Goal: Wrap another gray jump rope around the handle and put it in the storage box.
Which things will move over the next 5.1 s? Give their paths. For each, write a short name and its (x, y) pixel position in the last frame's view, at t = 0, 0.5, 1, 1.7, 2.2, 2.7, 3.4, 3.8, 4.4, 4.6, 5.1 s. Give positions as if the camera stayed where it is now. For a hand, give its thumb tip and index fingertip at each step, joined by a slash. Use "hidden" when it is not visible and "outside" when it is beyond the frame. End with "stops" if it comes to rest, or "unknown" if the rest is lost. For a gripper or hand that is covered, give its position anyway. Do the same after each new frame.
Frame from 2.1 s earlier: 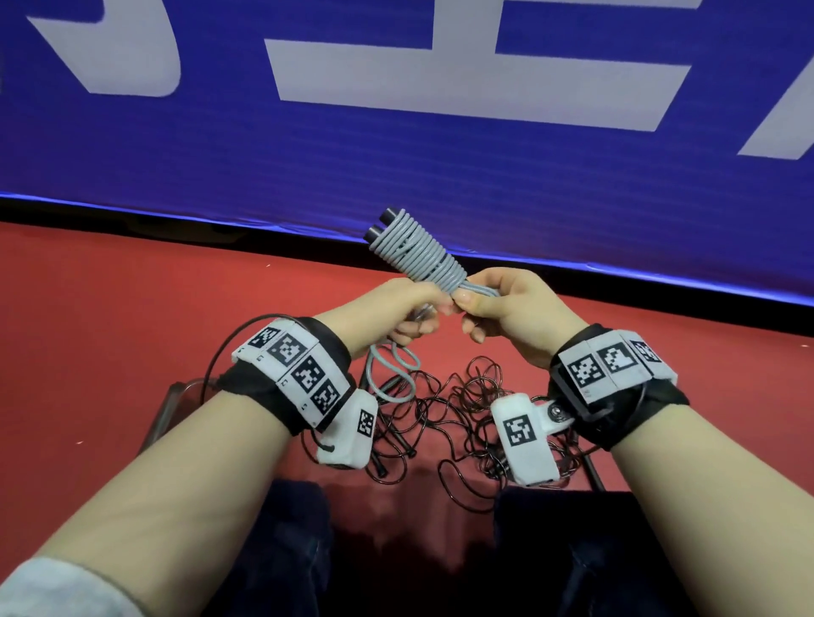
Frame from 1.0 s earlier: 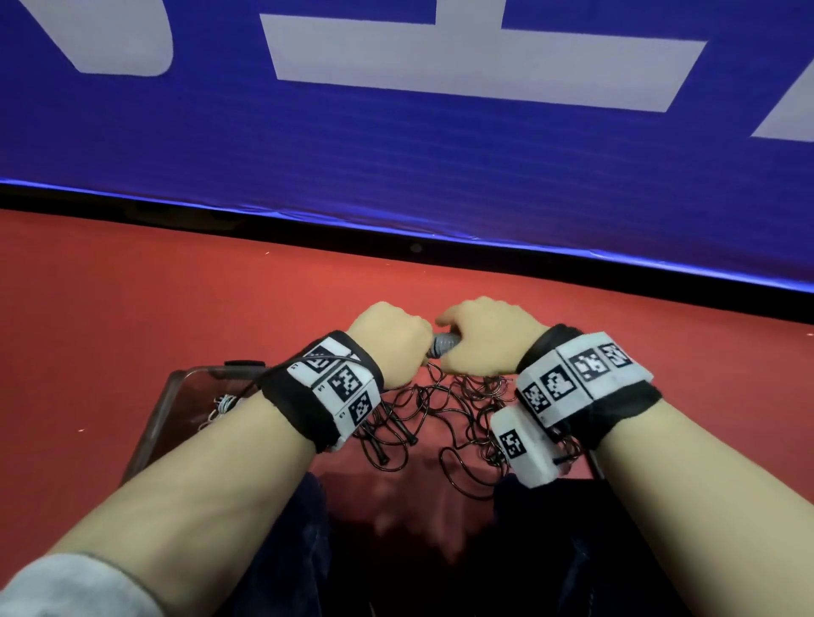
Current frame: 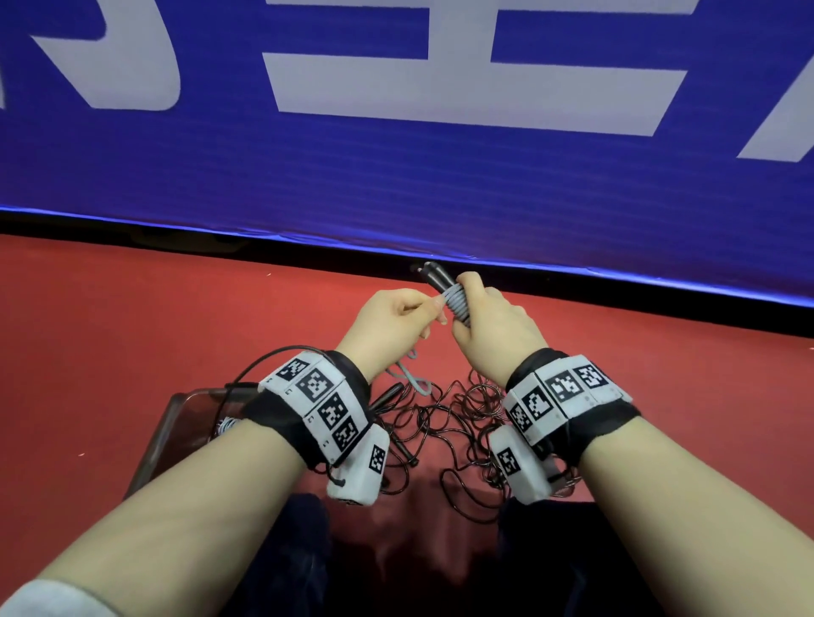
gray jump rope with black handles: (455, 302) (460, 291) (462, 312) (439, 305) (455, 280) (459, 309) (462, 323) (469, 327) (460, 332) (453, 320) (454, 319)
left hand: (443, 292)/(445, 318) (436, 278)/(428, 305) (432, 264)/(431, 300) (433, 271)/(418, 309) (427, 267)/(435, 290) (433, 250)/(428, 257) (455, 266)/(436, 302) (437, 274)/(443, 289) (447, 262)/(452, 288) (438, 256)/(422, 290) (449, 263)/(432, 291)
right hand: (458, 315)/(458, 281) (438, 306)/(442, 277) (432, 291)/(432, 299) (412, 307)/(433, 258) (429, 294)/(436, 276) (446, 239)/(414, 282) (449, 247)/(421, 316) (454, 252)/(435, 323) (446, 231)/(425, 333) (436, 249)/(421, 302) (449, 245)/(429, 314)

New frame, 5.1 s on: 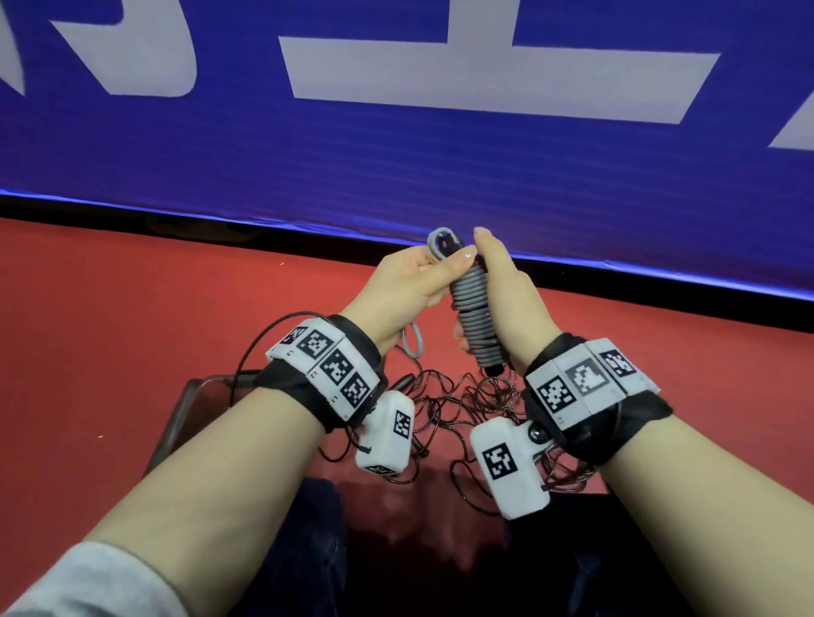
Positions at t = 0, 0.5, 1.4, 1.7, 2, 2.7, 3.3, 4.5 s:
gray jump rope with black handles: (473, 308) (488, 313) (471, 304) (464, 316) (481, 324) (473, 321) (475, 318) (481, 320)
left hand: (469, 251)/(452, 278) (459, 269)/(451, 293) (455, 252)/(438, 277) (476, 273)/(464, 279) (470, 275)/(457, 290) (455, 250)/(457, 265) (461, 239)/(454, 253) (465, 254)/(482, 278)
right hand: (470, 232)/(447, 303) (459, 235)/(452, 303) (447, 224)/(425, 297) (466, 229)/(450, 322) (448, 239)/(444, 314) (451, 238)/(423, 300) (458, 219)/(432, 273) (472, 225)/(431, 265)

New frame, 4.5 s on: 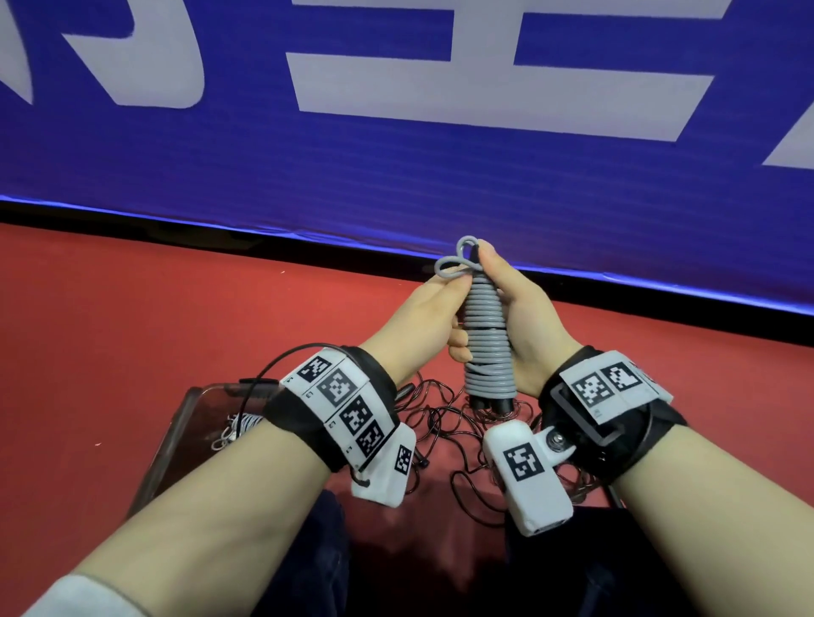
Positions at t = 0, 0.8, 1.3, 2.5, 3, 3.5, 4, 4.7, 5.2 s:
gray jump rope with black handles: (486, 333) (460, 330) (462, 333) (455, 329) (438, 340) (456, 337) (474, 340) (483, 337) (485, 352)
left hand: (470, 268)/(487, 291) (465, 263)/(489, 269) (462, 266)/(484, 264) (455, 260)/(455, 263) (442, 266)/(434, 274) (450, 262)/(444, 274) (477, 276)/(476, 270) (457, 269)/(478, 266) (449, 294)/(466, 302)
right hand: (478, 240)/(437, 279) (476, 246)/(464, 253) (462, 260)/(452, 252) (472, 255)/(473, 271) (458, 278)/(448, 253) (445, 261)/(423, 278) (463, 258)/(433, 272) (459, 253)/(446, 306) (456, 265)/(442, 325)

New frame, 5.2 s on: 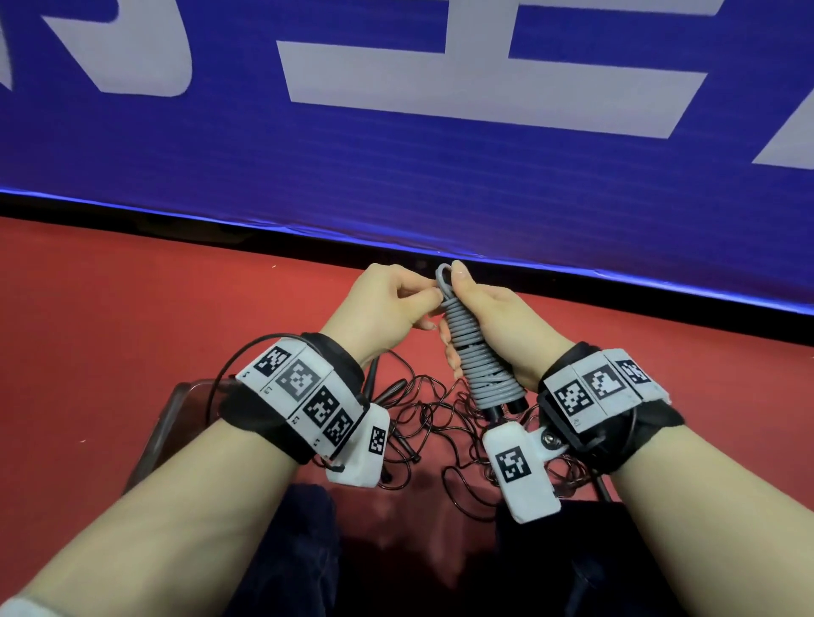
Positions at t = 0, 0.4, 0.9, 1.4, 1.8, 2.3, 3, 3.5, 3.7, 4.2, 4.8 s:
gray jump rope with black handles: (477, 347) (474, 346) (470, 336) (476, 337) (462, 299) (451, 342) (336, 290) (222, 331) (191, 376) (201, 421) (229, 432)
left hand: (442, 289)/(459, 297) (436, 287)/(433, 301) (426, 248)/(449, 272) (453, 262)/(443, 278) (462, 279)/(433, 302) (447, 305)/(431, 296) (309, 271)/(299, 280) (191, 328)/(194, 329) (166, 372)/(164, 376) (179, 415)/(178, 429) (223, 428)/(230, 437)
right hand: (448, 260)/(434, 320) (449, 277)/(428, 313) (449, 258)/(420, 288) (429, 310)/(442, 304) (454, 299)/(478, 288) (415, 341)/(432, 312) (345, 325)/(360, 289) (226, 350)/(245, 321) (212, 383)/(221, 356) (223, 436)/(221, 407) (248, 450)/(245, 421)

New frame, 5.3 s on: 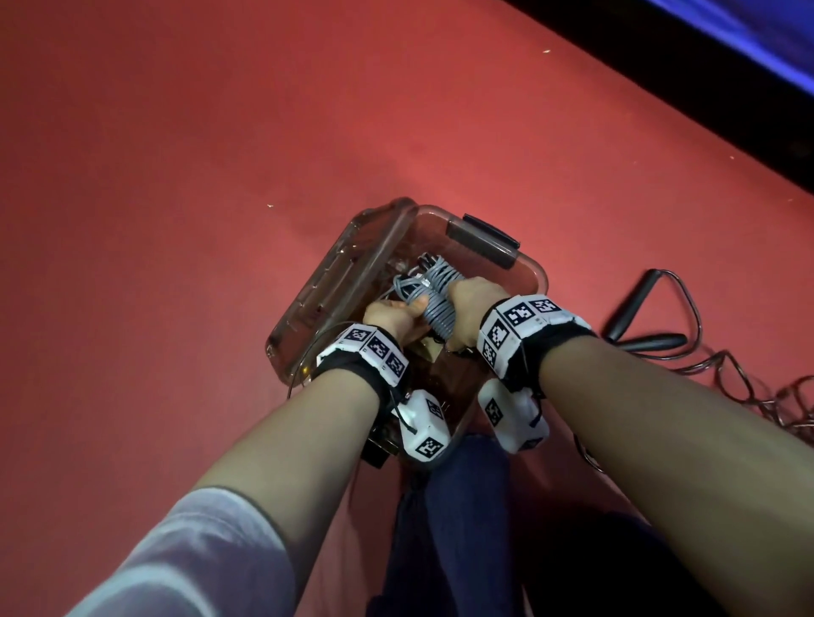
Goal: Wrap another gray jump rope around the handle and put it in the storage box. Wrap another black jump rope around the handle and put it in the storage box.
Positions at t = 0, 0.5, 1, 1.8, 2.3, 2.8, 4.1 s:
gray jump rope with black handles: (435, 308) (439, 308) (486, 319) stops
black jump rope: (634, 423) (634, 423) (634, 423) (634, 423) (634, 423) (623, 418) (637, 403)
left hand: (431, 300)/(414, 305) (432, 298)/(429, 320) (459, 278)/(472, 287) (736, 299)/(759, 331) (628, 350)/(618, 335) (593, 419)/(596, 403) (641, 370)/(615, 365)
right hand: (449, 342)/(454, 308) (467, 330)/(465, 312) (531, 278)/(517, 285) outside (686, 414)/(652, 396) (666, 450)/(661, 446) (687, 425)/(695, 429)

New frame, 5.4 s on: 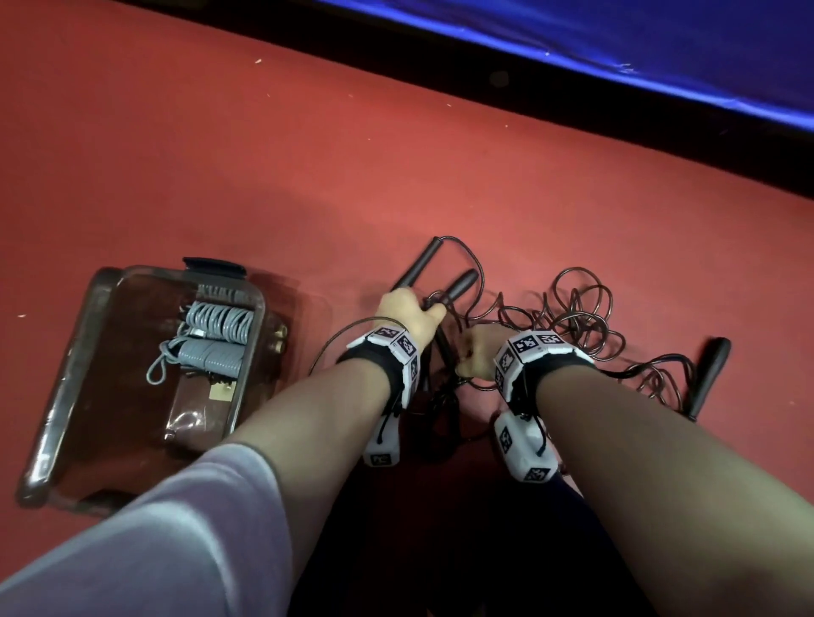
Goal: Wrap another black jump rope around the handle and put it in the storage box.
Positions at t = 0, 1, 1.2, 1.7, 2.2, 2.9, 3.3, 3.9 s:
black jump rope: (444, 350) (616, 336) (657, 367) (705, 292) outside (734, 267) outside hidden
left hand: (443, 301)/(422, 312) (601, 240)/(588, 284) (650, 273)/(645, 317) (655, 47)/(714, 191) unknown
right hand: (453, 373)/(464, 363) (577, 357)/(579, 332) (609, 345)/(617, 342) (526, 383)/(594, 353) (605, 513)/(704, 553) (676, 311)/(744, 334) outside unknown

